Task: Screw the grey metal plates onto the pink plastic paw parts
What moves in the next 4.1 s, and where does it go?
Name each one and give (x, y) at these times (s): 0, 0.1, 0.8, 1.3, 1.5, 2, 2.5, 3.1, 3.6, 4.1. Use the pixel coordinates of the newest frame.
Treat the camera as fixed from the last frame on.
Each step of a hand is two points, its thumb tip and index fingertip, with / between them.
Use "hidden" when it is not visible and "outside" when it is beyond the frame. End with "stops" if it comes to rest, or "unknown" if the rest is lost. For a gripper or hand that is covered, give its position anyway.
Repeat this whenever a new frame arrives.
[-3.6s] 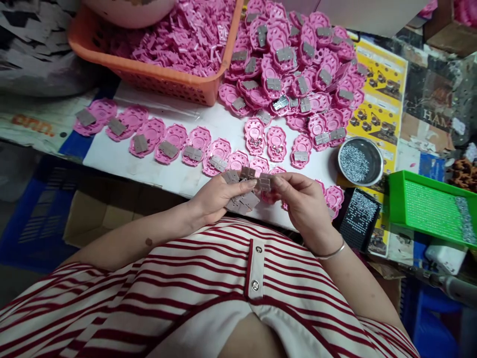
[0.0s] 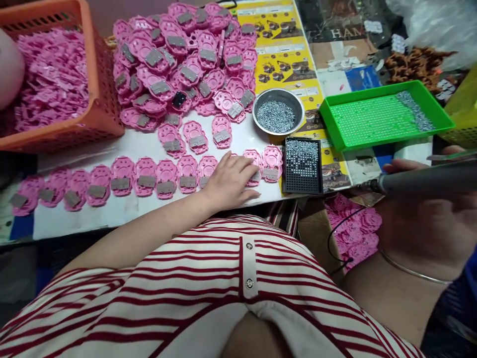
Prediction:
grey electric screwdriver: (429, 182) (424, 179) (415, 185) (405, 184) (402, 181) (399, 180) (383, 177) (372, 172) (365, 167) (366, 168)
left hand: (256, 191)/(258, 169) (255, 188)/(253, 169) (252, 184)/(248, 166) (272, 175)/(270, 169) (270, 170)/(270, 169) (268, 173)/(270, 171) (264, 174)/(265, 172) (268, 179)/(269, 177) stops
right hand: (421, 193)/(437, 155) (402, 190)/(420, 151) (445, 194)/(432, 133) (420, 188)/(381, 157) (429, 185)/(376, 162) (435, 164)/(390, 166) (398, 176)/(366, 154) (361, 175)/(362, 148) (346, 165)/(341, 146) (357, 165)/(353, 147)

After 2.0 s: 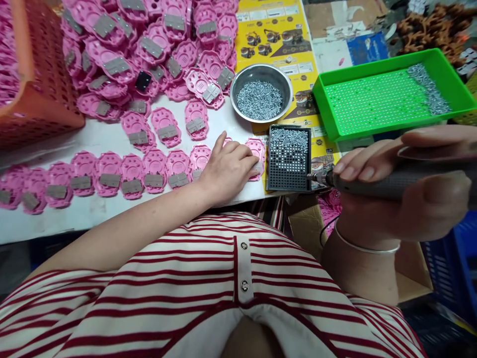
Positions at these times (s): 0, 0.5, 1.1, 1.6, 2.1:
grey electric screwdriver: (402, 180) (384, 175) (369, 168) (364, 163) (362, 163)

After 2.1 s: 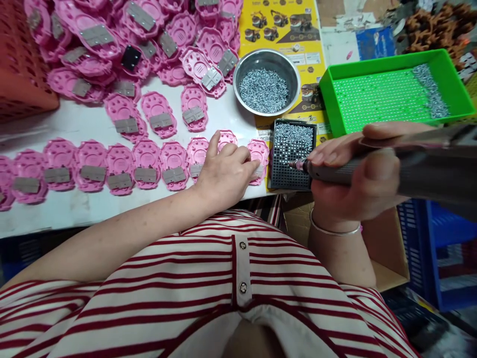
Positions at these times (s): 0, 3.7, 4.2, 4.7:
grey electric screwdriver: (391, 169) (371, 177) (368, 165) (366, 156)
right hand: (372, 160)/(370, 131) (319, 173)/(319, 138) unknown

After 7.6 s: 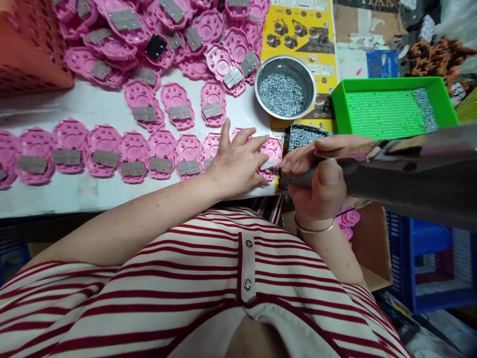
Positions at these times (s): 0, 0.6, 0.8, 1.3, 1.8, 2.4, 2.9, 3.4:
grey electric screwdriver: hidden (393, 186) (393, 187) (395, 188) (389, 182) (375, 169) (375, 167) hidden
left hand: (266, 173)/(270, 162) (268, 173)/(266, 174) (269, 173)/(273, 170) (270, 175)/(268, 177) (271, 174)/(269, 175) (267, 175)/(269, 165) stops

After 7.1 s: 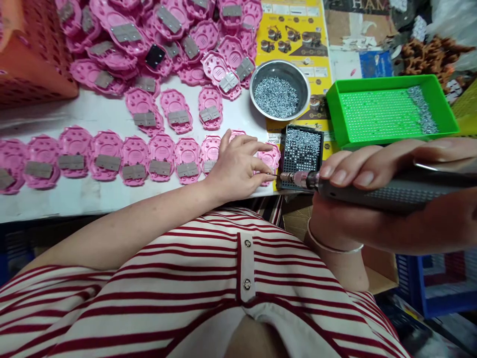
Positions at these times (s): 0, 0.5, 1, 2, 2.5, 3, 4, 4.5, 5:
grey electric screwdriver: hidden hidden (393, 179) (361, 148) (384, 171) (387, 172) (361, 144) (386, 170) (388, 175)
left hand: (273, 176)/(274, 174) (273, 176)/(275, 173) (260, 174)/(259, 177) (257, 184)/(257, 188) (262, 170)/(265, 172) (260, 167)/(263, 169) (255, 173)/(256, 173) (266, 173)/(265, 173) (266, 171)/(265, 172)

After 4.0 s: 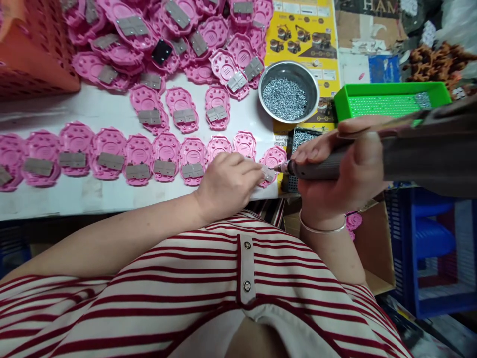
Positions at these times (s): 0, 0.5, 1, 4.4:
grey electric screwdriver: (384, 157) (411, 187) (409, 190) hidden
left hand: (261, 176)/(262, 176) (273, 177)/(271, 176) (272, 175)/(271, 175) (250, 173)/(249, 151)

